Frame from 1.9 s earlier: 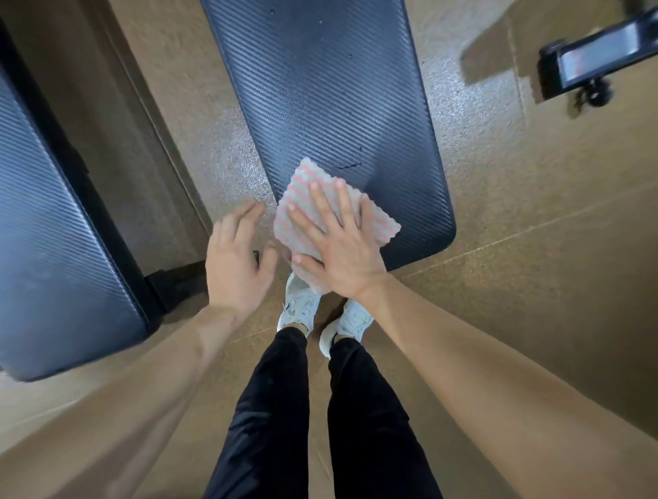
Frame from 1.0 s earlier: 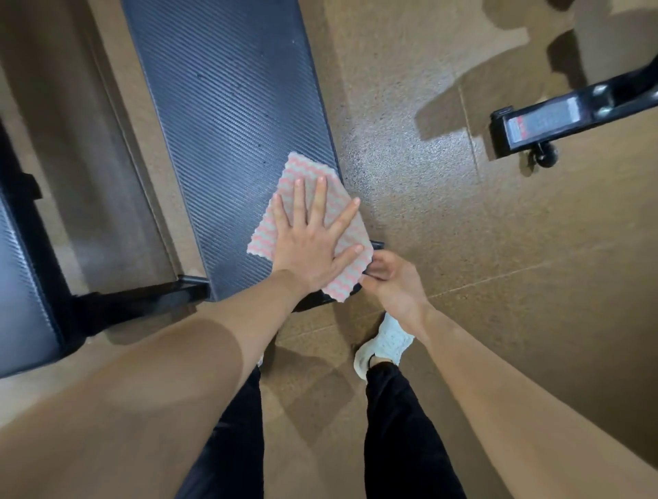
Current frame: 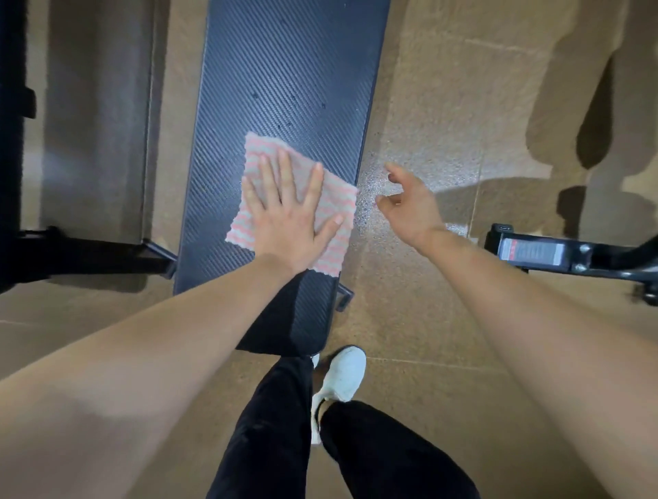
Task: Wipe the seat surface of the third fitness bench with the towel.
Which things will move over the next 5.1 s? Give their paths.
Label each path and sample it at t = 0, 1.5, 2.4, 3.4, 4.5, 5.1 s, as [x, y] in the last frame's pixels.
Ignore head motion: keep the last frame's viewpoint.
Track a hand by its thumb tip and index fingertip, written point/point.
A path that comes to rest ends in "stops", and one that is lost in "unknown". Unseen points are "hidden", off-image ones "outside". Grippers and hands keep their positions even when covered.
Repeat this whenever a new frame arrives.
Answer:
pink and white striped towel: [293, 204] [294, 116] [328, 52] outside outside outside
left hand: [336, 213]/[312, 165] [336, 113]/[306, 73] [386, 63]/[363, 21] outside outside outside
right hand: [378, 194]/[386, 160] [372, 83]/[375, 16] outside outside outside outside

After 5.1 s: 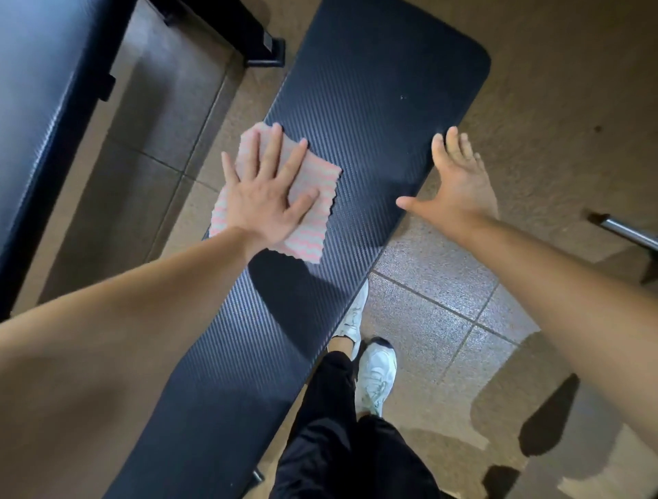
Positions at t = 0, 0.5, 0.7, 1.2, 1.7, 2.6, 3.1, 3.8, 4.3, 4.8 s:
pink and white striped towel: [278, 193] [321, 198] [335, 216] [329, 86] [388, 142] [376, 26] [369, 38] [501, 78] [475, 38] [456, 36]
left hand: [309, 187]/[298, 141] [373, 212]/[356, 161] [385, 240]/[378, 187] [362, 75]/[342, 24] [443, 167]/[426, 115] [353, 45]/[311, 6] [366, 142]/[294, 104] [369, 137]/[294, 102] [368, 140]/[295, 103] [368, 142]/[297, 112]
right hand: [400, 199]/[442, 132] [397, 198]/[436, 135] [399, 197]/[436, 135] [412, 195]/[434, 140] [474, 92]/[487, 59] [431, 43]/[433, 18] [364, 65]/[349, 9] [523, 64]/[519, 68] [470, 32]/[451, 41] [454, 49]/[447, 21]

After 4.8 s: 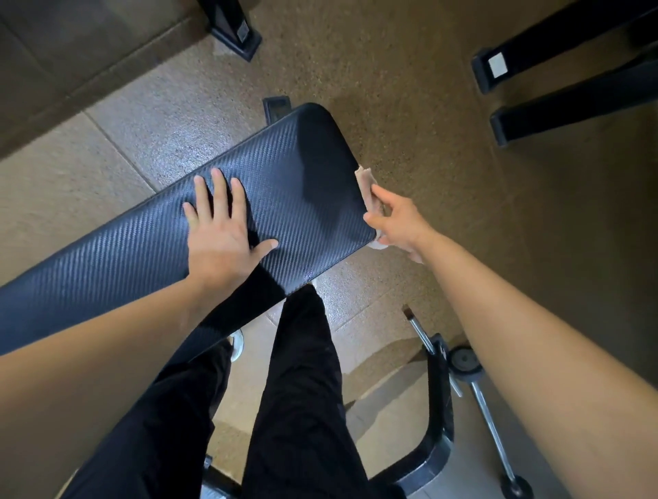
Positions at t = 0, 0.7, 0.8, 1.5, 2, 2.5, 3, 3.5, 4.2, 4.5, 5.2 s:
pink and white striped towel: [370, 204] [315, 107] [296, 102] [205, 154] [98, 226] [11, 282] outside outside outside outside outside
left hand: [275, 241]/[229, 182] [273, 247]/[229, 186] [273, 246]/[229, 186] [215, 259]/[168, 236] [131, 320]/[37, 336] [118, 376]/[50, 353] [4, 442]/outside outside outside outside outside
right hand: [363, 216]/[373, 185] [320, 156]/[317, 104] [307, 153]/[295, 100] [223, 209]/[186, 161] [135, 269]/[84, 226] [63, 319]/outside outside outside outside outside outside

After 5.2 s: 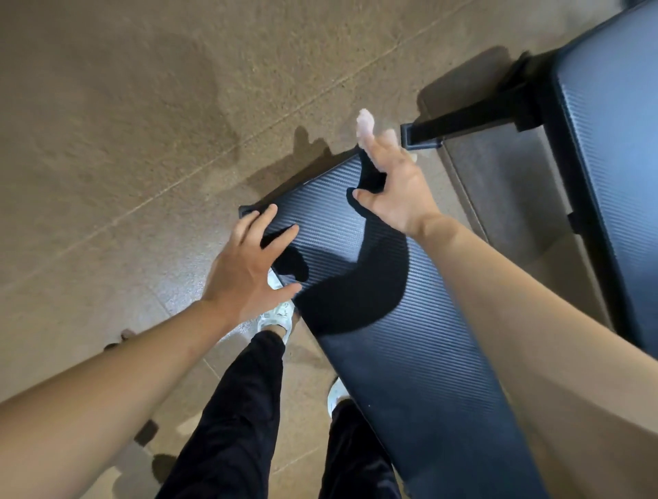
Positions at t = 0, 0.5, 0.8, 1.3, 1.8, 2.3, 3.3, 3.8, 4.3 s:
pink and white striped towel: [372, 134] [333, 158] [359, 146] [269, 200] [284, 288] [318, 336] [360, 415] [390, 454] outside
left hand: [296, 287]/[291, 230] [288, 177]/[294, 154] [353, 188]/[377, 158] [277, 212]/[280, 189] [295, 288]/[274, 261] [327, 343]/[302, 308] [335, 400]/[350, 394] [371, 447]/[383, 444] outside
right hand: [356, 194]/[365, 127] [331, 225]/[319, 193] [359, 246]/[389, 187] [359, 263]/[386, 186] [360, 267]/[387, 189] [394, 383]/[419, 335] [393, 396]/[418, 344] outside/[484, 491] outside

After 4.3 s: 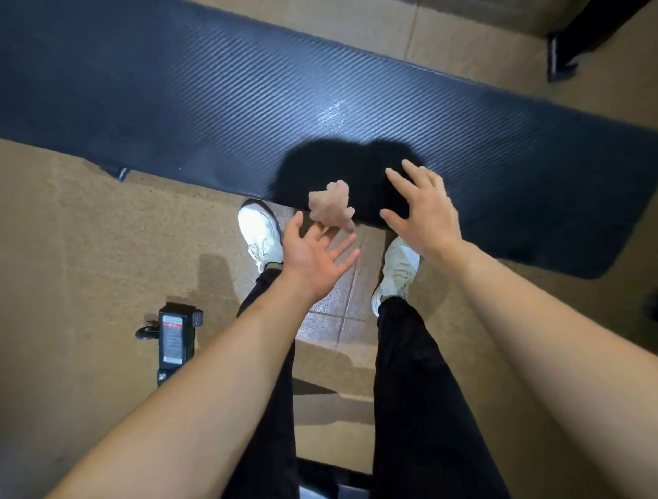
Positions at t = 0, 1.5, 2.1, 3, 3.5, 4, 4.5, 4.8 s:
pink and white striped towel: [332, 206] [484, 247] [563, 265] outside outside hidden hidden hidden
left hand: [304, 214]/[333, 215] [445, 214]/[395, 204] [478, 248]/[451, 213] [520, 257]/[490, 225] [636, 239]/[587, 201] unknown
right hand: [384, 210]/[392, 170] [494, 257]/[496, 254] [611, 282]/[576, 271] outside outside unknown

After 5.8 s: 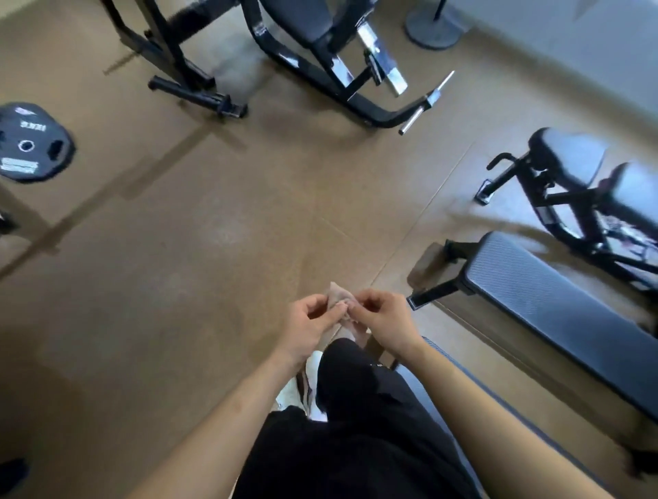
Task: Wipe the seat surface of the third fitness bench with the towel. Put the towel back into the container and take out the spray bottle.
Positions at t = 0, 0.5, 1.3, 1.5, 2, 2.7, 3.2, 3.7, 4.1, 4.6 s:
pink and white striped towel: [343, 309] [426, 185] [509, 40] [534, 14] outside outside outside outside outside outside
left hand: [344, 308]/[343, 304] [421, 174]/[418, 176] [489, 44]/[491, 44] [518, 8]/[519, 8] outside outside outside outside outside outside
right hand: [349, 305]/[349, 311] [437, 182]/[435, 189] [544, 25]/[543, 28] [568, 8]/[568, 7] outside outside outside outside outside outside

